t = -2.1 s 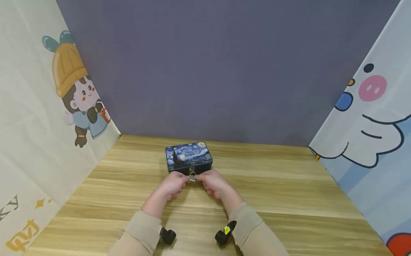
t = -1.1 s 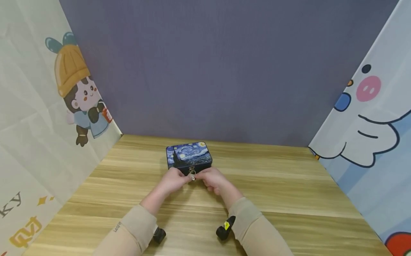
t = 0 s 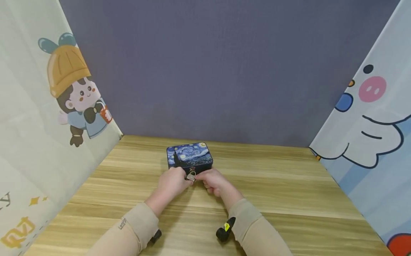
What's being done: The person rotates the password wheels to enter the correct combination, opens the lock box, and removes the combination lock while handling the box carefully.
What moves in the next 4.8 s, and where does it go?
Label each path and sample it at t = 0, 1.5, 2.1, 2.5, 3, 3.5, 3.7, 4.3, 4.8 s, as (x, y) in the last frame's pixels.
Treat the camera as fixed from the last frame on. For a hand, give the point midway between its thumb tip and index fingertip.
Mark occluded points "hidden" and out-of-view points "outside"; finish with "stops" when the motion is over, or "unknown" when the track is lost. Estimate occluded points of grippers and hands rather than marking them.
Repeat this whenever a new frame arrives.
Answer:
left hand: (189, 185) (190, 185) (190, 185) (191, 186) (194, 186) (191, 176) stops

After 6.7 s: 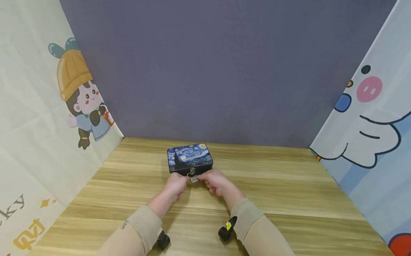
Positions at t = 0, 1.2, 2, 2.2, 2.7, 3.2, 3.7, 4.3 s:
small metal combination padlock: (193, 178) (200, 177) (208, 183) (209, 188) (210, 198) (211, 205) stops
left hand: (189, 181) (198, 178) (205, 184) (206, 189) (206, 200) (207, 207) (206, 209) (204, 209)
right hand: (202, 180) (205, 178) (213, 186) (214, 192) (217, 202) (217, 209) stops

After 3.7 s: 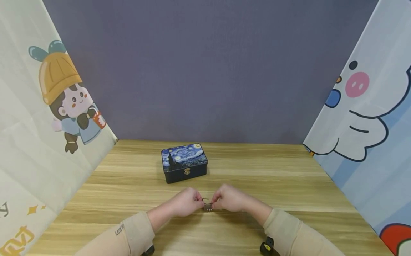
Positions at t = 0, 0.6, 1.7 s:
left hand: (202, 209) (200, 210) (203, 194)
right hand: (214, 210) (214, 209) (214, 194)

